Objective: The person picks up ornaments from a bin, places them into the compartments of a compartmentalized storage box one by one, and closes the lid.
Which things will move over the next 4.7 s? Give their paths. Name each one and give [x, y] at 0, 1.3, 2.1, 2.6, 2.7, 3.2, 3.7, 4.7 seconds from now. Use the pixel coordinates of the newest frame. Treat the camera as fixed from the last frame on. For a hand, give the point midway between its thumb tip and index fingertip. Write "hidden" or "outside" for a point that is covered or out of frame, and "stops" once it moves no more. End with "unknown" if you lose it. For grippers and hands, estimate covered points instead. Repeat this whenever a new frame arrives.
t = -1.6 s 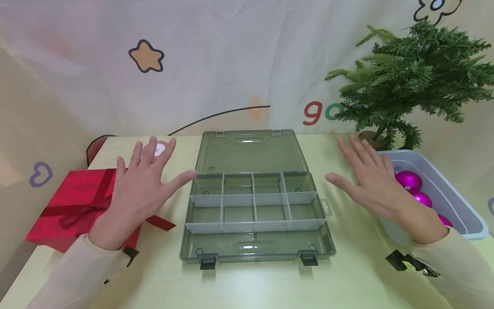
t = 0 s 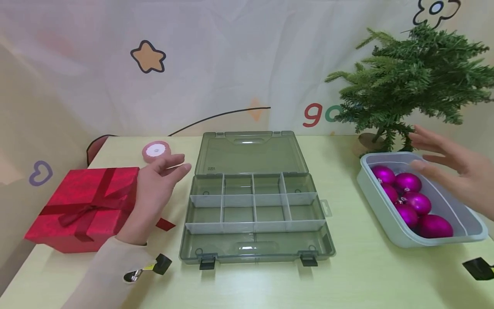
magenta ball ornament: [418, 204] [418, 204] [418, 204] [415, 200] [415, 200] [414, 200] [414, 200] [408, 175]
left hand: [193, 161] [199, 177] [201, 178] [200, 178] [200, 178] [200, 178] [204, 178] [206, 176]
right hand: [403, 146] [416, 159] [406, 189] [408, 199] [409, 200] [409, 199] [409, 200] [405, 177]

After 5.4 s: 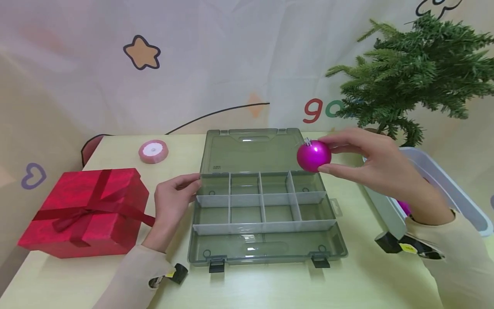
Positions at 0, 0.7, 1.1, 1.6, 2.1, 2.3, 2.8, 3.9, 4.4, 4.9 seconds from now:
magenta ball ornament: [313, 156] [252, 171] [235, 177] [220, 180] [215, 179] [214, 180] [212, 187] [219, 189] stops
right hand: [320, 160] [258, 171] [241, 176] [227, 178] [221, 178] [220, 179] [221, 178] [250, 176] [258, 179] [267, 177]

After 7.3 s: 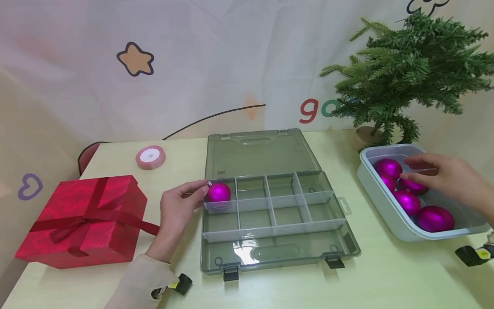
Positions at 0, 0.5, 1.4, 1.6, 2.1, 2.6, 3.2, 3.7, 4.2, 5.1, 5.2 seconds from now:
magenta ball ornament: [415, 184] [413, 183] [416, 171] [414, 165] [392, 149] [344, 151] [291, 162] [263, 171] [255, 181] [254, 188] [253, 190]
right hand: [396, 169] [403, 180] [409, 169] [407, 163] [389, 151] [345, 153] [292, 162] [265, 170] [256, 180] [253, 186] [253, 186]

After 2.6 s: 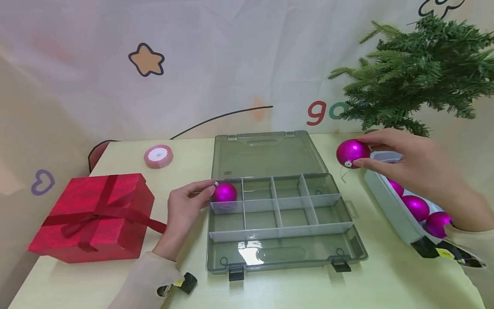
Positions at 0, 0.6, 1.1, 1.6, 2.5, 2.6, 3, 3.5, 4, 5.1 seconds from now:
magenta ball ornament: [353, 154] [298, 163] [270, 172] [262, 181] [260, 189] stops
right hand: [353, 156] [299, 164] [272, 171] [262, 181] [259, 187] [259, 187] [278, 174] [355, 161] [408, 174] [403, 201]

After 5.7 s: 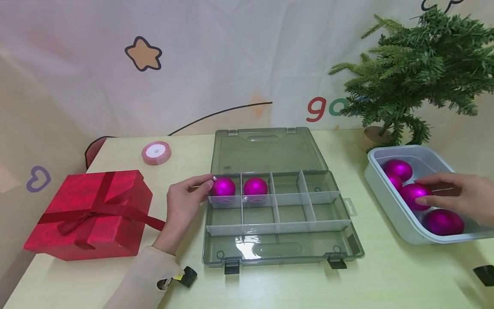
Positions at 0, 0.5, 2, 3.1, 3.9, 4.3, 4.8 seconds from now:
magenta ball ornament: [415, 197] [418, 178] [319, 166] [291, 177] [289, 181] [286, 186] [286, 186]
right hand: [407, 189] [411, 172] [319, 164] [291, 174] [288, 176] [288, 174] [306, 163]

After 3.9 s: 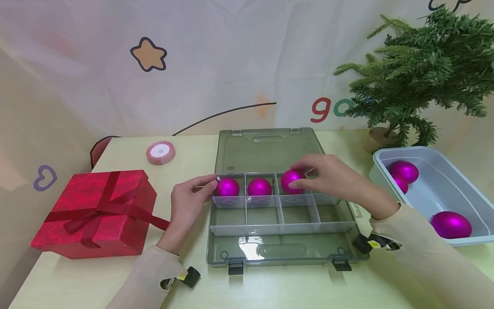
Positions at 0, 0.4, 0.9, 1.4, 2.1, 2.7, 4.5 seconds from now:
magenta ball ornament: [401, 185] [401, 185] [401, 185] [401, 185] [401, 185] [401, 185] [408, 176]
right hand: [292, 177] [292, 175] [311, 163] [343, 155] [379, 161] [394, 172] [404, 174]

